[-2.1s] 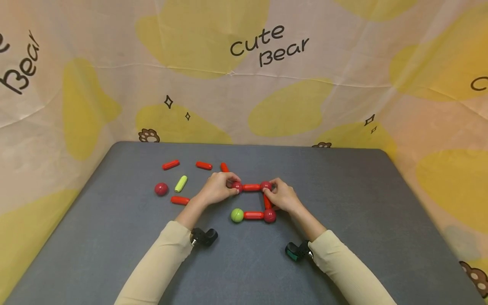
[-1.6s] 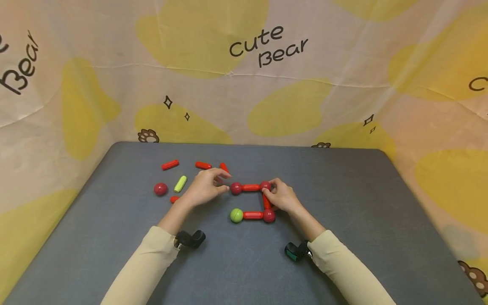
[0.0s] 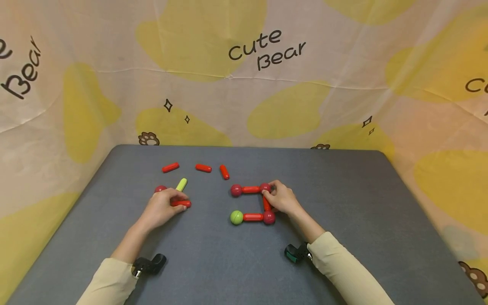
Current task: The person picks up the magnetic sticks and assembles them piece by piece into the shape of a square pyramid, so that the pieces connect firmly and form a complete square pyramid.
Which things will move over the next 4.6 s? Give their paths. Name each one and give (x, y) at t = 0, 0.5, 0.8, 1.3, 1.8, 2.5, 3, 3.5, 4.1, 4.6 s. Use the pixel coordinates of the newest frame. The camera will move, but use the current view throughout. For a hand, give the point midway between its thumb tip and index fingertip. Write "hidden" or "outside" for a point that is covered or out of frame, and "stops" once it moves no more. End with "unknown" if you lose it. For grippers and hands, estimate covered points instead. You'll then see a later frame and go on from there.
red magnetic stick: (181, 203) (184, 204) (194, 204) (210, 200) (222, 204) (233, 204) (236, 203) stops
left hand: (183, 203) (186, 205) (195, 206) (211, 202) (222, 201) (232, 201) (234, 200) (235, 201) (229, 191) (222, 172)

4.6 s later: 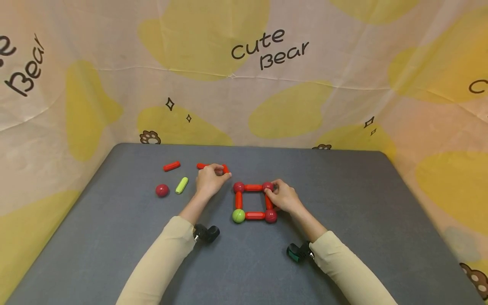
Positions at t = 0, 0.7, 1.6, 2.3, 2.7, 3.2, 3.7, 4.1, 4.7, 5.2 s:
red magnetic stick: (226, 170) (227, 168) (230, 169) (231, 172) (231, 182) (238, 199) (239, 207) stops
left hand: (223, 171) (226, 167) (227, 169) (229, 172) (230, 185) (236, 202) (238, 210) (238, 211) (230, 200) (233, 184)
right hand: (265, 189) (266, 189) (265, 188) (265, 189) (266, 189) (266, 188) (265, 189) (266, 188) (269, 190) (266, 202)

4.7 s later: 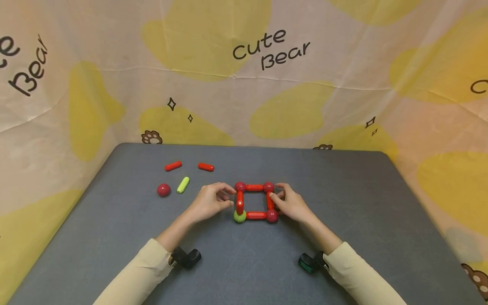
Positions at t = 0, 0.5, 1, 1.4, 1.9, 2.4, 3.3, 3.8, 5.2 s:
red magnetic stick: (240, 197) (240, 198) (241, 198) (241, 202) (245, 207) stops
red magnetic stick: (239, 207) (239, 208) (240, 207) (248, 209) (258, 210) stops
light green magnetic stick: (183, 185) (183, 185) (183, 185) (183, 185) (183, 185) (183, 185) (183, 185) (183, 185) (192, 191)
left hand: (231, 199) (235, 184) (240, 185) (237, 188) (235, 196) (233, 201) (205, 178) (190, 175) (192, 190)
right hand: (270, 190) (267, 202) (266, 204) (269, 200) (271, 195) stops

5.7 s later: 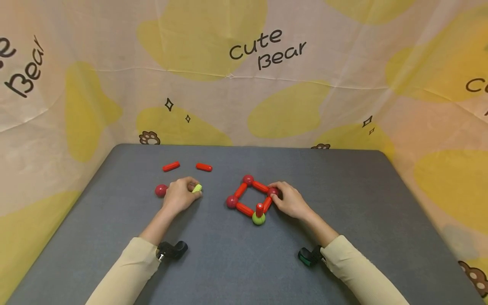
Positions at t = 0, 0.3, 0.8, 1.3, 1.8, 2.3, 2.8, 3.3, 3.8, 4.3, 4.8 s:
red magnetic stick: (245, 209) (245, 209) (245, 209) (245, 209) (245, 209) (244, 209) (249, 210) (254, 211) (260, 212) stops
red magnetic stick: (259, 209) (259, 209) (259, 209) (259, 209) (259, 209) (260, 209) (265, 206) (273, 203) (276, 199) stops
light green magnetic stick: (196, 189) (205, 185) (220, 183) (230, 189) (232, 191) (232, 192) (234, 196) (239, 202) (245, 207) stops
left hand: (196, 189) (204, 185) (219, 184) (230, 190) (232, 192) (229, 196) (232, 204) (237, 212) (242, 217) (232, 203) (232, 187)
right hand: (267, 192) (267, 192) (267, 192) (267, 192) (267, 192) (267, 192) (266, 187) (264, 182) (259, 179) (271, 187) (275, 201)

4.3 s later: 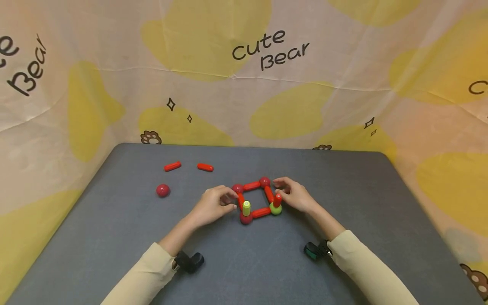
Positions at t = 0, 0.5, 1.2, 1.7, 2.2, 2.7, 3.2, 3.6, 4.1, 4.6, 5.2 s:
red magnetic stick: (261, 213) (261, 212) (261, 213) (265, 209) (267, 205) stops
red magnetic stick: (278, 200) (277, 200) (277, 199) (277, 191) (274, 186) stops
light green magnetic stick: (246, 208) (246, 208) (247, 208) (254, 211) (260, 211) stops
left hand: (233, 204) (233, 187) (237, 189) (233, 197) (231, 204) (229, 202) (218, 175) (212, 166) (210, 165) (208, 168) (207, 168)
right hand: (273, 188) (276, 202) (269, 201) (269, 196) (267, 192) stops

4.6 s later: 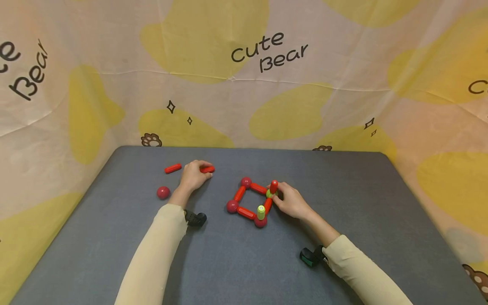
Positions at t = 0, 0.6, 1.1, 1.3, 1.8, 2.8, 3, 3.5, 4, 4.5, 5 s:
red magnetic stick: (274, 186) (274, 186) (274, 186) (274, 186) (274, 186) (274, 186) (274, 186) (274, 187) (270, 180) (266, 177) (265, 177)
light green magnetic stick: (261, 213) (261, 213) (261, 213) (261, 213) (261, 213) (261, 213) (261, 213) (261, 212) (269, 208) (275, 204) (276, 204)
red magnetic stick: (207, 170) (208, 171) (215, 170) (219, 172) (229, 182) (234, 196) (233, 196) (233, 198) (237, 203) (243, 209) (245, 210)
left hand: (208, 170) (207, 170) (216, 171) (220, 173) (230, 185) (233, 199) (233, 199) (231, 203) (235, 211) (240, 217) (237, 212)
right hand: (267, 193) (267, 193) (267, 193) (267, 194) (267, 194) (267, 194) (267, 193) (267, 193) (266, 188) (263, 184) (267, 185)

